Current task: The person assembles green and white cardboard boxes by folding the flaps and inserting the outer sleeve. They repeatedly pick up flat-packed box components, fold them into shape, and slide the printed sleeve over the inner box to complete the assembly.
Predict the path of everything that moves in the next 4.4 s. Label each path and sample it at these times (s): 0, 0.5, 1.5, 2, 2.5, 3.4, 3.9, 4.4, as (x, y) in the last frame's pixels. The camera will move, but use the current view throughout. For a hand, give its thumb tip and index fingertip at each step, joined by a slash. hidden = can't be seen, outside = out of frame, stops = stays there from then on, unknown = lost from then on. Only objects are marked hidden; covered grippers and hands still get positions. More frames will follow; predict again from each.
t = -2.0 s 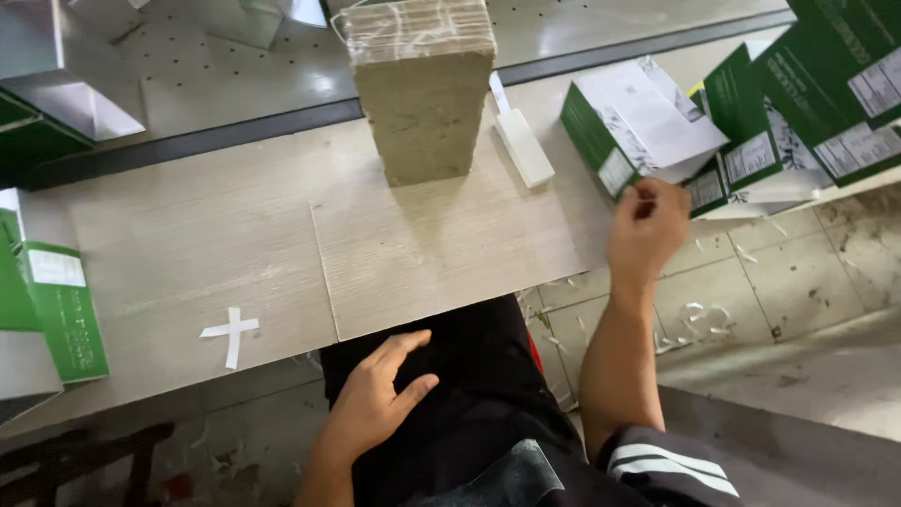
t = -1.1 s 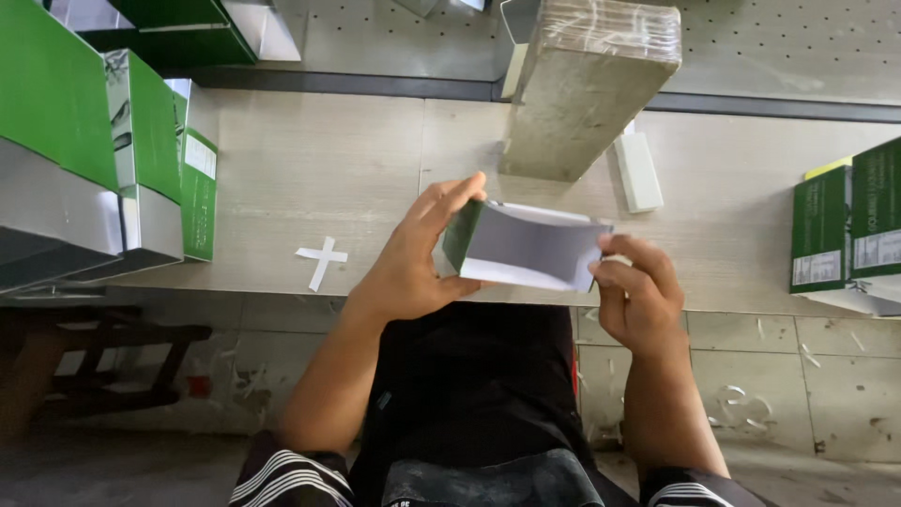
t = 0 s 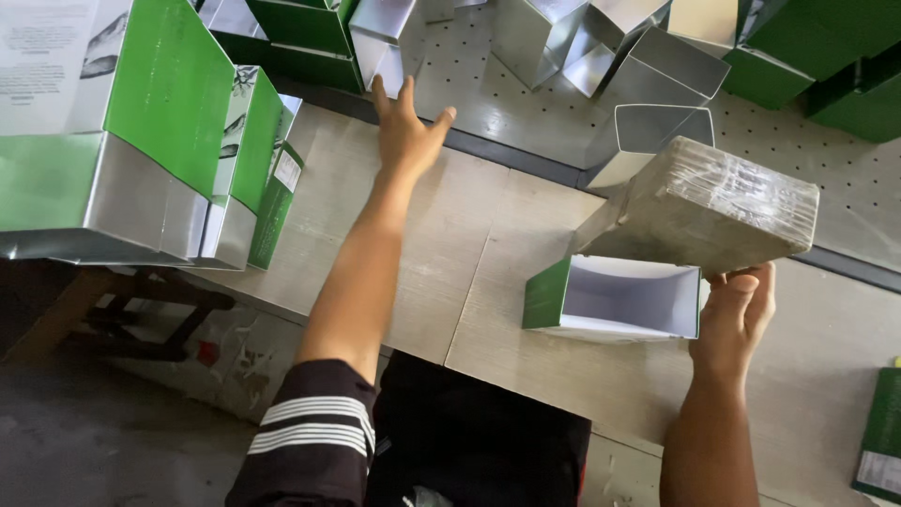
green and white cookie box: (612, 299) (612, 299) (609, 324) (596, 377) (657, 493) (657, 493) (657, 493) (635, 445)
silver cardboard sleeve: (387, 39) (434, 141) outside (731, 378) (745, 391) (814, 424) (696, 401) (658, 403)
left hand: (455, 114)/(412, 83) (433, 210)/(398, 178) (577, 371)/(571, 278) (550, 408)/(546, 299) (556, 467)/(550, 295) (598, 443)/(652, 453) (595, 414)/(575, 302) (584, 413)/(550, 297)
right hand: (754, 288)/(726, 280) (793, 328)/(814, 310) outside (682, 419)/(875, 377) (727, 450)/(764, 405) (675, 445)/(888, 497) (657, 442)/(761, 330) (647, 421)/(718, 338)

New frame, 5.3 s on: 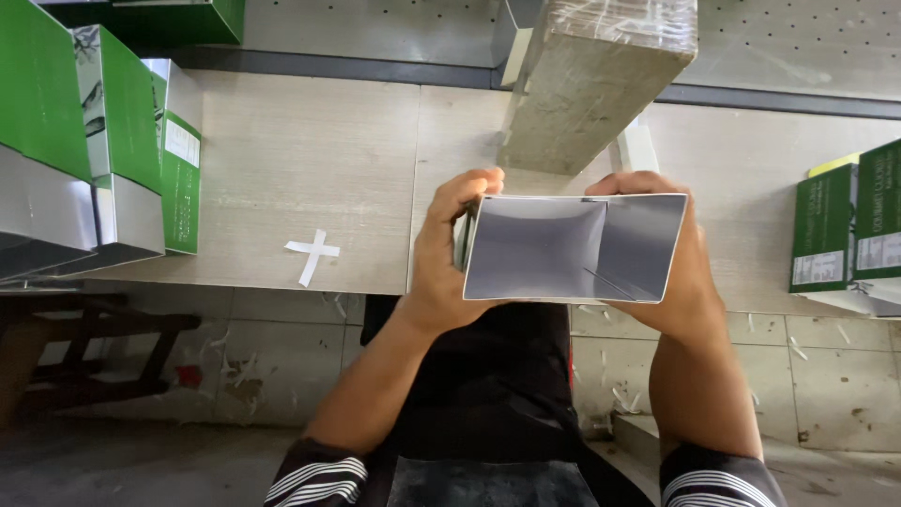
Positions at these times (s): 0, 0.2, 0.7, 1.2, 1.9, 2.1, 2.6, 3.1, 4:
green and white cookie box: (524, 251) (517, 248) (519, 249) (523, 243) (535, 252) (540, 247) (552, 240) (559, 205) (898, 210)
silver cardboard sleeve: (577, 248) (577, 250) (578, 255) (572, 242) (572, 224) (573, 221) (571, 221) (575, 190) (678, 170)
tape-wrapped cardboard block: (594, 82) (594, 82) (594, 82) (594, 82) (594, 82) (594, 82) (594, 82) (594, 82) (603, 53)
left hand: (524, 283)/(483, 191) (514, 308)/(476, 194) (519, 311)/(481, 201) (515, 301)/(462, 245) (524, 287)/(464, 250) (530, 283)/(466, 249) (522, 295)/(470, 239) (520, 265)/(488, 184) (569, 128)/(503, 25)
right hand: (575, 290)/(607, 199) (576, 286)/(602, 207) (570, 295)/(602, 214) (560, 302)/(597, 207) (563, 315)/(580, 213) (576, 302)/(597, 204) (609, 318)/(631, 179) (639, 200)/(651, 172) (819, 288)/(831, 226)

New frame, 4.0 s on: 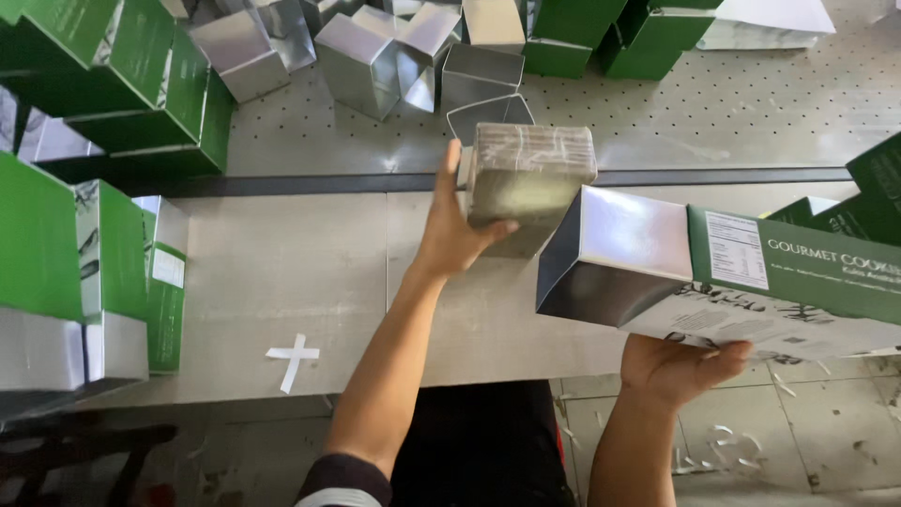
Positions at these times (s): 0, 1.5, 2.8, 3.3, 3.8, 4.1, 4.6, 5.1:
green and white cookie box: (781, 289) (527, 192) (473, 292) (471, 295) (477, 292) (479, 295) (512, 278) (525, 260)
silver cardboard sleeve: (614, 258) (485, 335) hidden hidden hidden hidden hidden hidden
tape-wrapped cardboard block: (528, 186) (502, 260) stops
left hand: (516, 233)/(451, 156) (457, 354)/(389, 224) (471, 358)/(425, 271) (475, 359)/(433, 277) (476, 360)/(439, 282) (472, 358)/(431, 277) (472, 358)/(437, 275) (483, 355)/(456, 280)
right hand: (745, 356)/(746, 296) (546, 309)/(586, 208) (447, 346)/(430, 261) (447, 349)/(437, 266) (398, 354)/(402, 216) (409, 324)/(406, 237) (507, 372)/(593, 295) (488, 343)/(550, 288)

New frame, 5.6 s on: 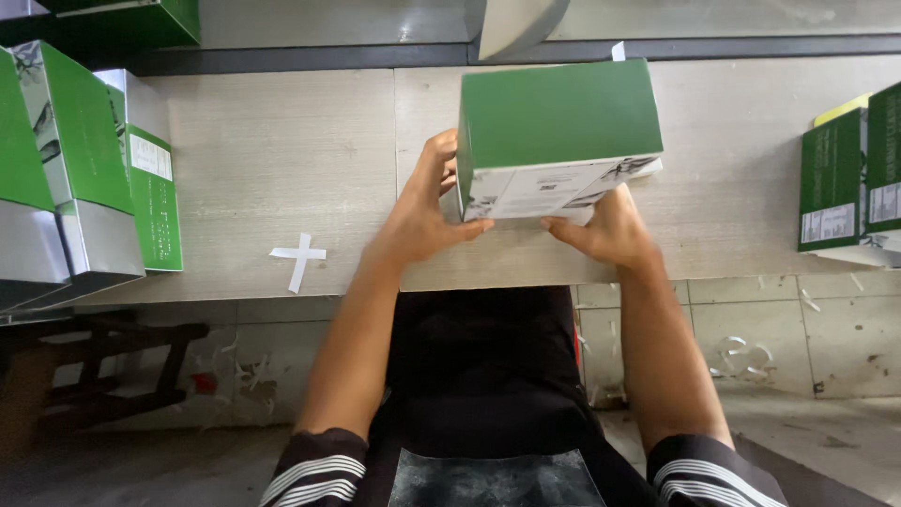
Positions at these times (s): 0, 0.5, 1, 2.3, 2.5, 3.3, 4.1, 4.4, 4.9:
green and white cookie box: (556, 138) (560, 125) (558, 110) (256, 164) (257, 169) (324, 147) outside outside outside
silver cardboard sleeve: hidden hidden hidden (420, 276) (413, 266) (460, 258) outside hidden hidden
left hand: (495, 234)/(476, 151) (495, 218)/(484, 144) (498, 207)/(484, 129) (288, 266)/(307, 210) (294, 283)/(308, 227) (306, 305)/(268, 225) outside outside outside
right hand: (545, 238)/(567, 181) (540, 216)/(541, 182) (546, 207)/(547, 168) (432, 310)/(382, 288) (379, 364)/(409, 326) (458, 286)/(456, 287) (472, 297)/(476, 243) (476, 299)/(474, 257) (505, 290)/(507, 249)

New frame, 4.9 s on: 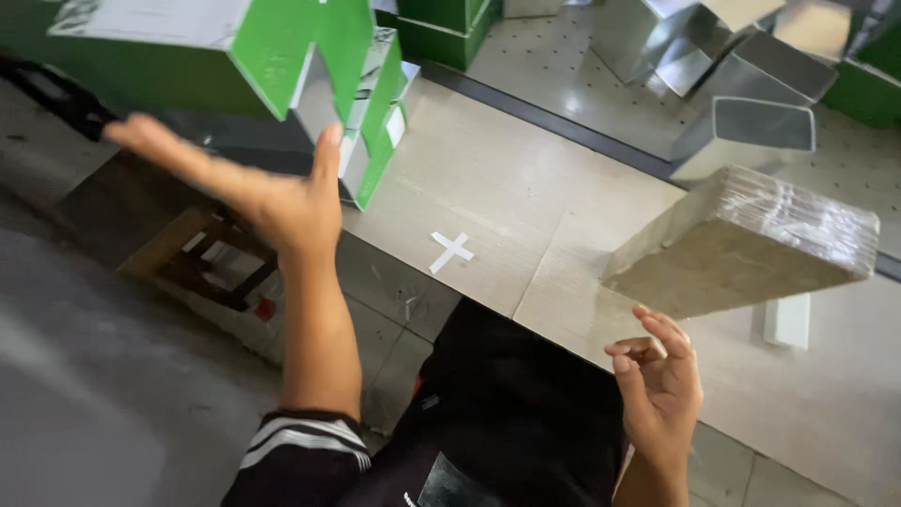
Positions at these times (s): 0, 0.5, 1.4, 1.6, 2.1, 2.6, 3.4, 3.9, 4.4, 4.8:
tape-wrapped cardboard block: (739, 242) (739, 242) (766, 269) (772, 270) (772, 266) (762, 230) (762, 230) (762, 230) (767, 228) (817, 225)
silver cardboard sleeve: (749, 137) (749, 137) (749, 137) (764, 130) (659, 154) (600, 164) stops
silver cardboard sleeve: (771, 70) (771, 70) (771, 70) (782, 68) (695, 100) (655, 119) stops
green and white cookie box: hidden hidden hidden hidden hidden hidden outside outside outside (888, 455)
left hand: (331, 137)/(149, 140) (576, 287)/(554, 219) (639, 222)/(690, 199) (737, 120)/(765, 77) (644, 117)/(670, 133) (606, 167)/(617, 121) (578, 299)/(584, 278) (595, 307)/(600, 282) (685, 297)/(676, 234) (623, 261)/(639, 224)
right hand: (626, 364)/(648, 330) (716, 365)/(759, 358) (679, 339)/(721, 322) (683, 332)/(715, 329) (689, 328)/(721, 324) (732, 382)/(793, 367) outside outside outside outside

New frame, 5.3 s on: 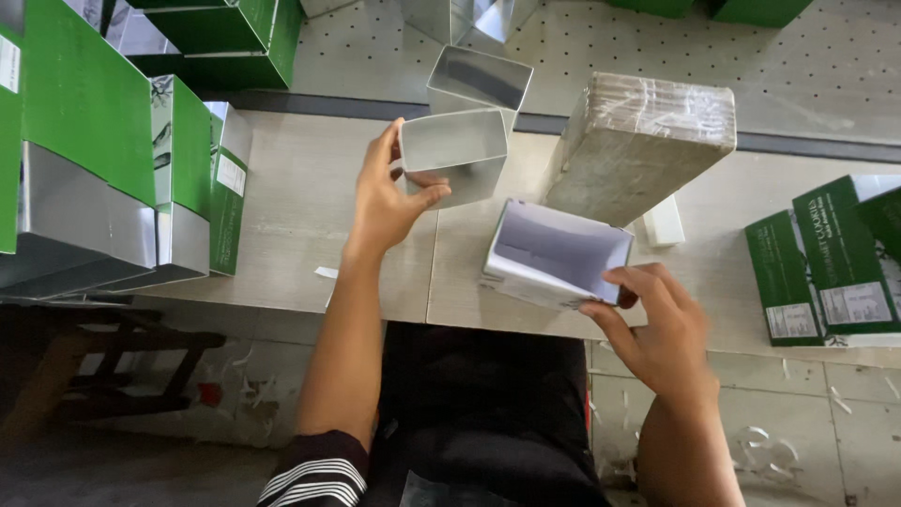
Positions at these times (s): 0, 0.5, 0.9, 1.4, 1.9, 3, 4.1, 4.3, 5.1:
silver cardboard sleeve: (453, 158) (537, 179) (638, 193) (686, 199) (625, 240) (624, 308) (597, 301) (595, 294) (595, 281)
green and white cookie box: (556, 256) (549, 288) (549, 288) (524, 265) (561, 267) (551, 300) stops
left hand: (449, 202)/(397, 129) (504, 229)/(447, 147) (558, 305)/(551, 238) (510, 301)/(473, 207) (541, 312)/(489, 222) (535, 320)/(490, 300) (550, 348)/(492, 307) (542, 339)/(491, 302) (540, 329)/(488, 299)
right hand: (585, 309)/(610, 284) (646, 330)/(687, 237) (744, 301)/(768, 213) (727, 292)/(795, 186) (660, 326)/(679, 250) (619, 352)/(680, 257) (586, 353)/(626, 275) (581, 357)/(625, 277) (589, 367)/(602, 267)

